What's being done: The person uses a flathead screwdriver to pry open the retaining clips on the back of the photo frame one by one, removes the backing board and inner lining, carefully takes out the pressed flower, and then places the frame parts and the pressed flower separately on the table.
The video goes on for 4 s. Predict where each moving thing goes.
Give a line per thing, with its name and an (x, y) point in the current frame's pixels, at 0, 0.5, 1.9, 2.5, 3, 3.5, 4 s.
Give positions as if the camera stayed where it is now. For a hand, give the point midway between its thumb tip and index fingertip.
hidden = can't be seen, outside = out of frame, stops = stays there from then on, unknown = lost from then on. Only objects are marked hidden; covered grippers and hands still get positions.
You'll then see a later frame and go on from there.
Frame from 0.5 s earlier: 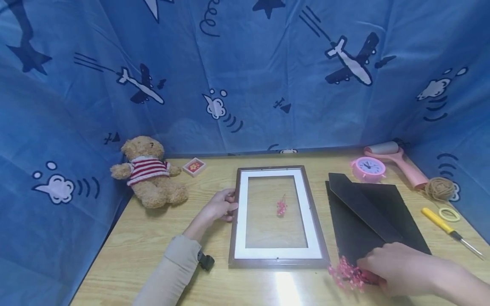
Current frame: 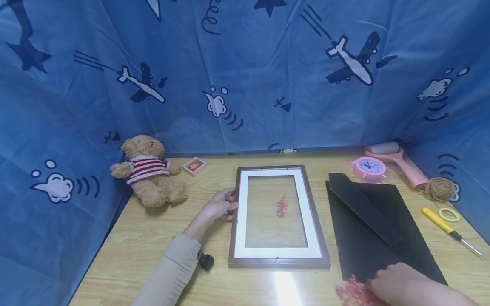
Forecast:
small pink pressed flower sprig: (282, 206) (282, 206) (281, 207) (276, 205) (276, 202) (296, 199) (339, 223)
right hand: (372, 298) (371, 273) (282, 198) (281, 198) (283, 196) (304, 196) (346, 221)

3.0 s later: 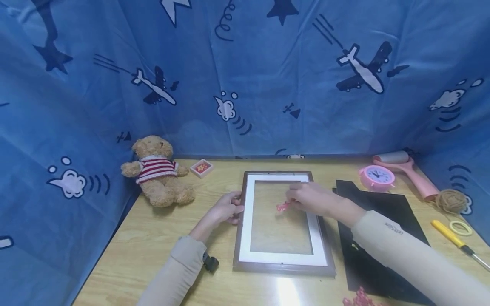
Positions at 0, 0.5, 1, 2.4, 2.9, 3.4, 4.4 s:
small pink pressed flower sprig: (283, 207) (302, 204) (346, 230) hidden hidden hidden hidden
left hand: (243, 198) (243, 198) (244, 198) (244, 198) (244, 198) (250, 191) (253, 199)
right hand: (290, 201) (311, 202) (354, 229) unknown

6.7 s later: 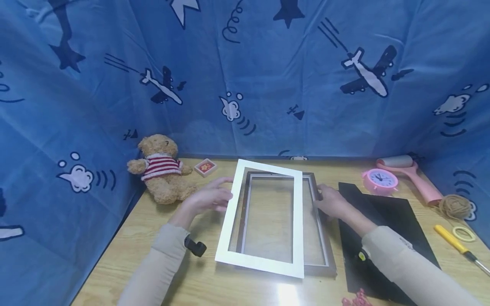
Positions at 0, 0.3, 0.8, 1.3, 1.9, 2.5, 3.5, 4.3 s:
white rectangular mat board: (265, 217) (248, 220) (226, 226) (203, 240) (188, 262) stops
left hand: (234, 187) (219, 190) (199, 199) (177, 211) (168, 232) (167, 233) (192, 207) (241, 187)

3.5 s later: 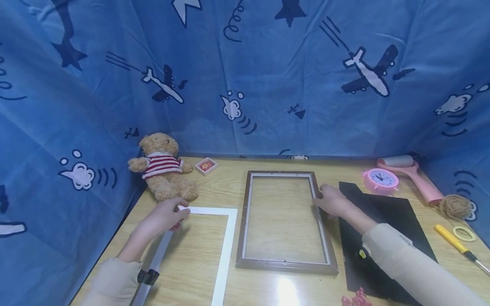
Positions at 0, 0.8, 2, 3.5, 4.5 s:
brown wooden photo frame: (285, 219) (285, 219) (286, 214) (287, 213) (289, 210)
left hand: (193, 206) (241, 186) (248, 190) stops

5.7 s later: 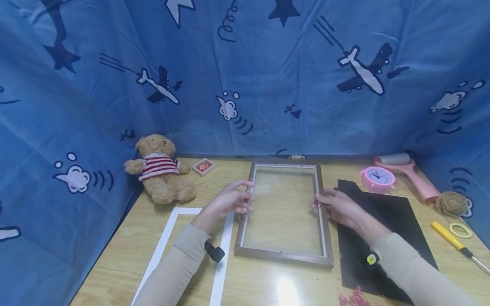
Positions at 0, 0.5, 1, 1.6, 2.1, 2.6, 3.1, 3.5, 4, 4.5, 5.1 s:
brown wooden photo frame: (286, 210) (285, 211) (289, 216) (312, 206) (329, 197) (341, 193) (333, 194) (326, 194) (316, 196) (306, 198) (296, 203)
clear glass pane: (282, 207) (267, 196) (254, 183) (242, 174) (228, 172) (226, 172) (235, 179) (244, 182) (247, 186) stops
left hand: (252, 187) (242, 182) (236, 179) (234, 179) (228, 183) (225, 187) (242, 192) (251, 192) (253, 187) (246, 187) (251, 180)
right hand: (311, 193) (314, 192) (319, 188) (340, 177) (356, 176) (365, 170) (358, 171) (356, 170) (346, 172) (335, 172) (325, 176)

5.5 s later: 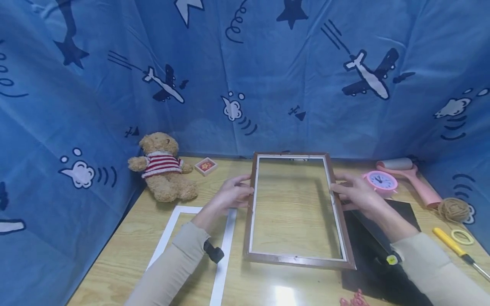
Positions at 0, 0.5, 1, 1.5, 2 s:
brown wooden photo frame: (296, 207) (291, 222) (285, 251) (284, 262) hidden
left hand: (252, 182) (247, 190) (244, 212) (243, 223) unknown
right hand: (325, 180) (325, 191) (322, 217) (321, 227) unknown

